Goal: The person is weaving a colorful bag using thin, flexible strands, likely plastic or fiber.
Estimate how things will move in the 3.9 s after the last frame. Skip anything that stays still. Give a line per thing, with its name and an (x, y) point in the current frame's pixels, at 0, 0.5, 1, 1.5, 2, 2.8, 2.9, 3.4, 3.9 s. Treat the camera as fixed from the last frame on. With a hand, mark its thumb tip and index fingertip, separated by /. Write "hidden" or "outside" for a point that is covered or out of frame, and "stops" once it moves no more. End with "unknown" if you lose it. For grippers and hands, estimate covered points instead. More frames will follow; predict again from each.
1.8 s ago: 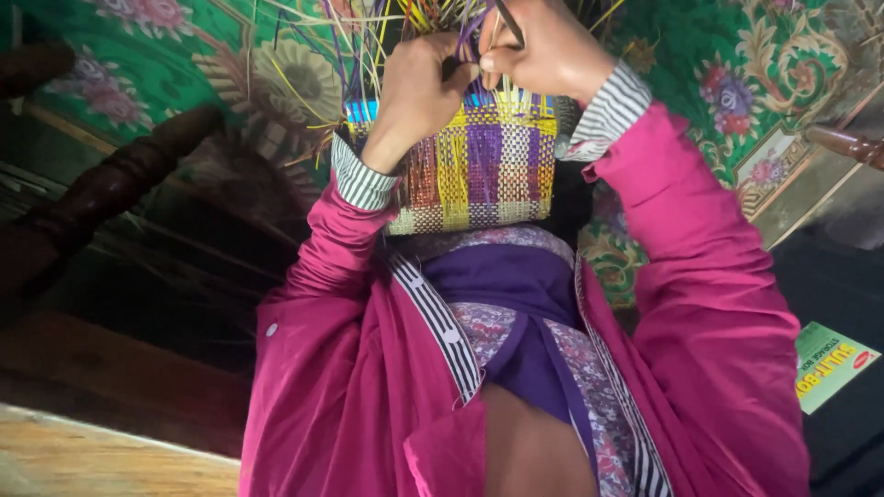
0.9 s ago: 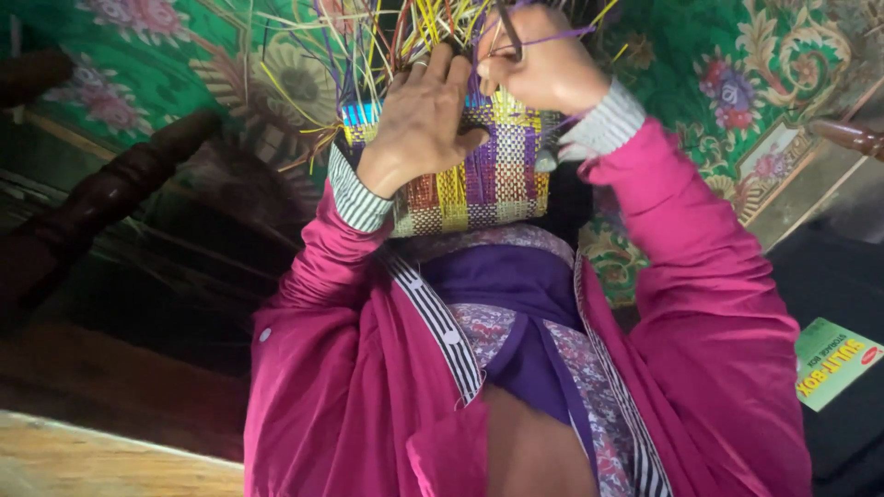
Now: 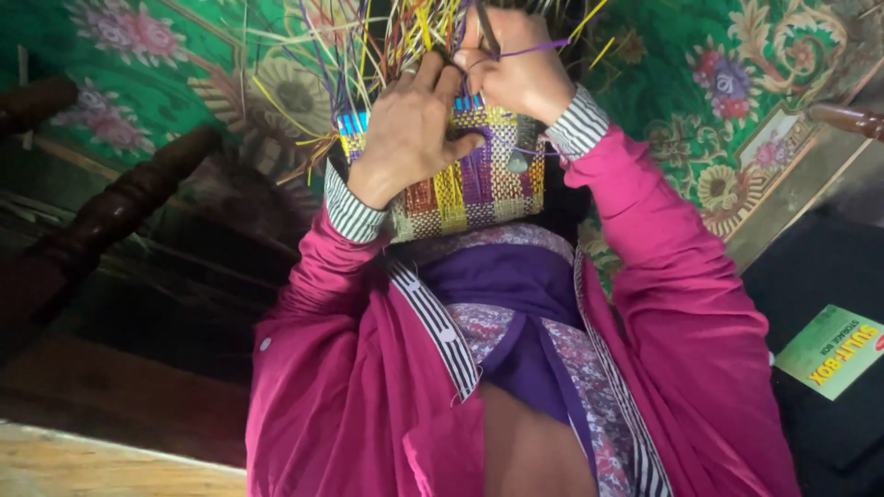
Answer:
small knife: (490, 39) (498, 62) (525, 78) (515, 107) (515, 86) (517, 72) stops
left hand: (473, 134)/(450, 72) (444, 82)/(437, 76) (457, 94)/(477, 80) (423, 90)/(444, 72) (451, 82)/(445, 75) (449, 44)/(455, 6) (454, 38)/(466, 14) (465, 41)/(473, 25) (470, 53)/(477, 36)
right hand: (472, 64)/(475, 62) (471, 94)/(471, 89) (488, 99)/(489, 73) (486, 114)/(472, 75) (482, 97)/(467, 89) (471, 87)/(470, 90) stops

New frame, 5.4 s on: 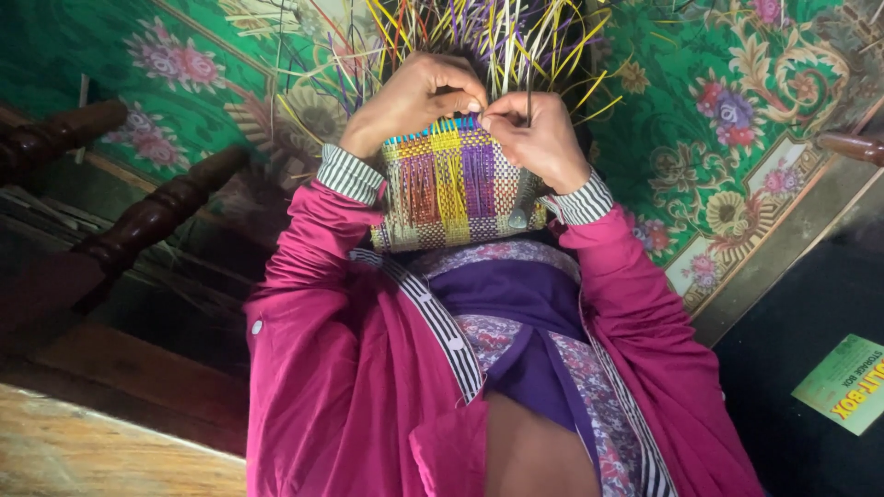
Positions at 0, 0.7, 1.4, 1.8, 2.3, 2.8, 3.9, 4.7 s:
small knife: (529, 110) (531, 107) (527, 103) (538, 130) (494, 197) (486, 222) (502, 268) (513, 179)
left hand: (473, 106)/(487, 106) (479, 108)/(491, 99) (478, 104)/(477, 104) (474, 104)/(490, 58) (477, 115)/(487, 46) (465, 102)/(455, 105) (470, 96)/(451, 96) (468, 133)/(483, 118)
right hand: (485, 123)/(484, 127) (487, 120)/(490, 124) (485, 119)/(484, 122) (509, 134)/(511, 122) (482, 208)/(494, 177) (492, 209)/(485, 198) (513, 274)/(506, 252) (487, 188)/(498, 175)

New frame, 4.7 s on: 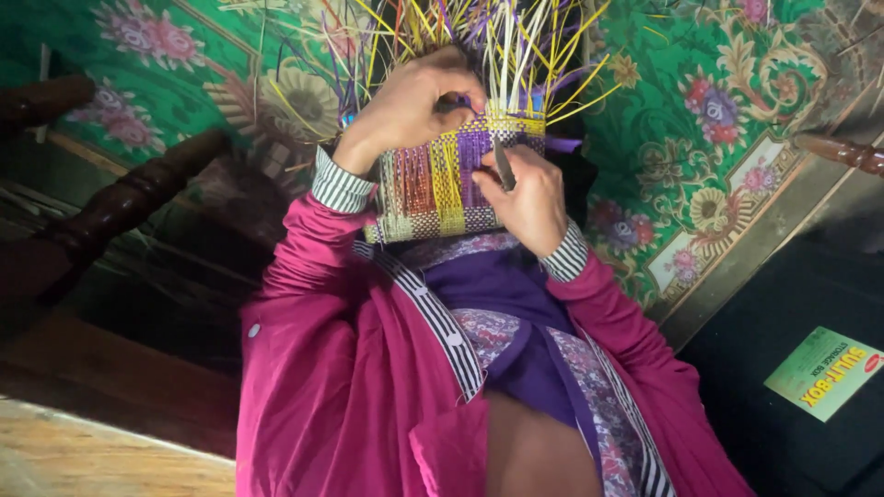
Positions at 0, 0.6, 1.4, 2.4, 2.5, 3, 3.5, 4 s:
small knife: (504, 168) (523, 153) (524, 153) (519, 152) (520, 150) (524, 146) (519, 146) (517, 147)
left hand: (460, 120)/(476, 106) (471, 113)/(473, 110) (467, 122)/(481, 115) (471, 80)/(481, 81) unknown
right hand: (478, 178)/(489, 164) (498, 164)/(495, 158) (493, 161)/(499, 149) (494, 155)/(497, 154) stops

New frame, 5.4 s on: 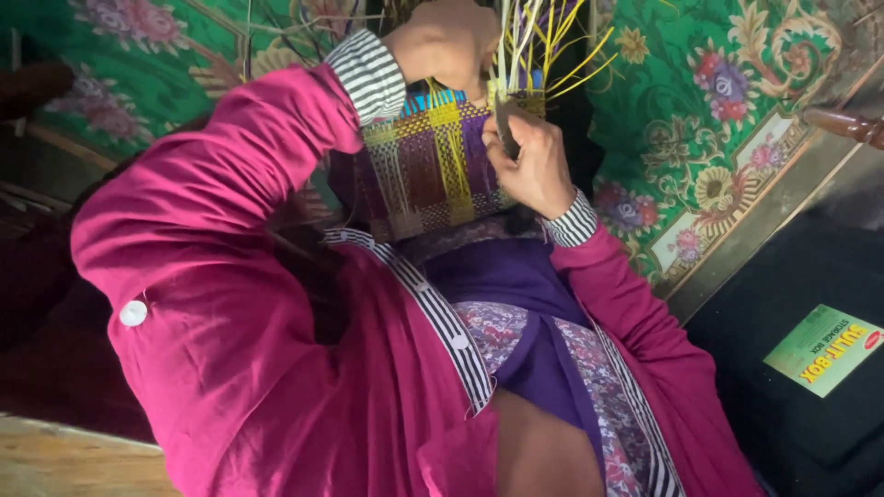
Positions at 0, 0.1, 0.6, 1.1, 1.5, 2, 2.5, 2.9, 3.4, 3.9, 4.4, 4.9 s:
small knife: (507, 135) (503, 134) (511, 159) (534, 159) (525, 198) (571, 164) (559, 109) (517, 93) (513, 126) (589, 94) (580, 68) (539, 65)
left hand: (471, 106)/(469, 75) (469, 108)/(470, 71) (461, 95)/(470, 79) (480, 151)/(474, 132) (482, 135)/(472, 139) (461, 76)/(474, 75) (471, 102)/(466, 83) (461, 92)/(467, 89) (457, 70)/(456, 64) (493, 89)/(505, 95) (465, 71)/(479, 76) (460, 5)/(463, 18)
right hand: (495, 141)/(490, 134) (496, 147)/(491, 139) (496, 166)/(496, 163) (505, 160)/(506, 142) (485, 207)/(494, 182) (537, 131)/(545, 129) (517, 102)/(521, 102) (489, 102)/(485, 83) (488, 126)/(493, 118) (524, 91)/(529, 80) (531, 60)/(531, 57) (499, 65)/(499, 69)

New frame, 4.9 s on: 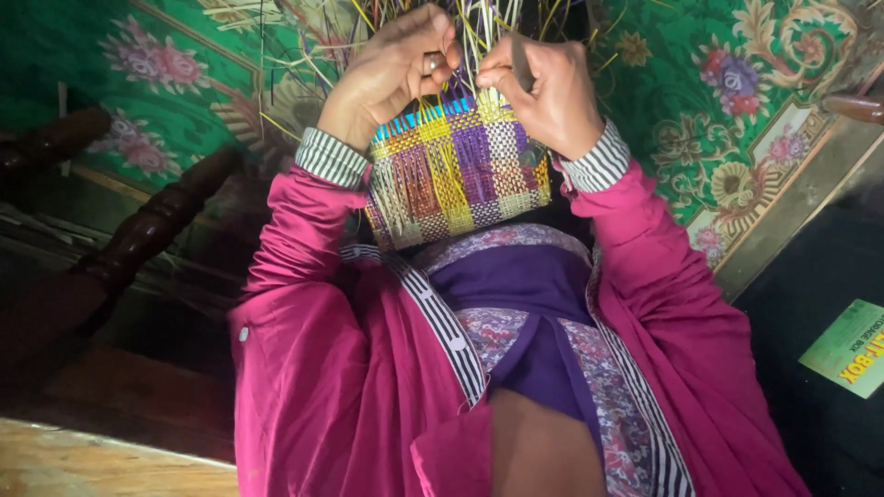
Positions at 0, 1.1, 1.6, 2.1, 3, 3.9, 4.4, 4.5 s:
small knife: (522, 66) (492, 62) (487, 31) (486, 29) (493, 53) stops
left hand: (442, 22)/(448, 33) (439, 14)/(449, 16) (440, 14)/(446, 19) (441, 15)/(443, 19) (441, 19)/(444, 23) (442, 18)/(445, 21) (440, 18)/(445, 20) (438, 16)/(446, 13)
right hand: (484, 71)/(484, 75) (472, 65)/(473, 57) (466, 56)/(463, 51) (469, 53)/(467, 51) (468, 66)/(462, 60) stops

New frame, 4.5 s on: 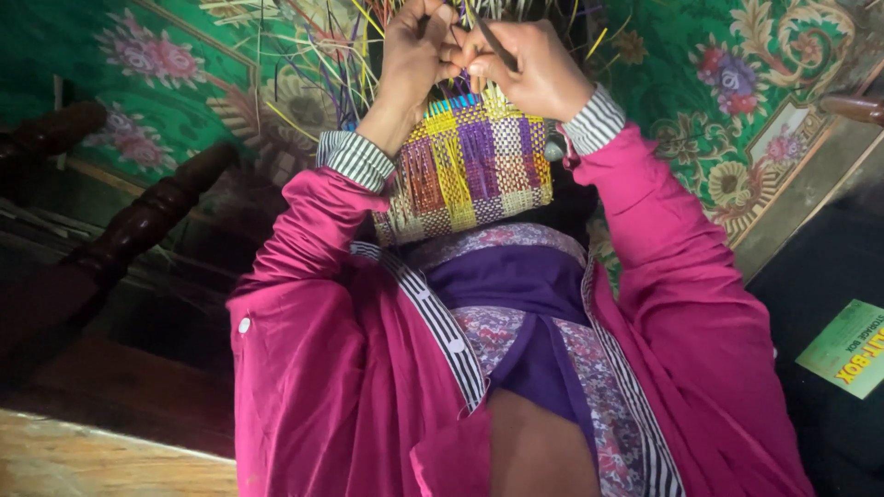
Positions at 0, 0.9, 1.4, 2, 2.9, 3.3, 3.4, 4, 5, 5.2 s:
small knife: (497, 47) (488, 55) (497, 61) (539, 36) (529, 46) (572, 94) (568, 86) (523, 73) (520, 57) (523, 67)
left hand: (445, 14)/(453, 11) (447, 13)/(454, 13) (449, 13)/(455, 15) (484, 66)/(487, 51) (515, 89)/(520, 78) (480, 79)/(490, 68) (476, 83)/(485, 73) (470, 68)/(478, 67) (475, 54)/(484, 41) (476, 63)/(486, 52)
right hand: (475, 68)/(467, 63) (470, 72)/(467, 73) (476, 77)/(469, 64) (540, 55)/(523, 58) (528, 61)/(515, 96) (546, 73)/(543, 115) (535, 80)/(536, 105) (491, 91)/(490, 82) (491, 78)/(485, 62) (492, 82)/(487, 69)

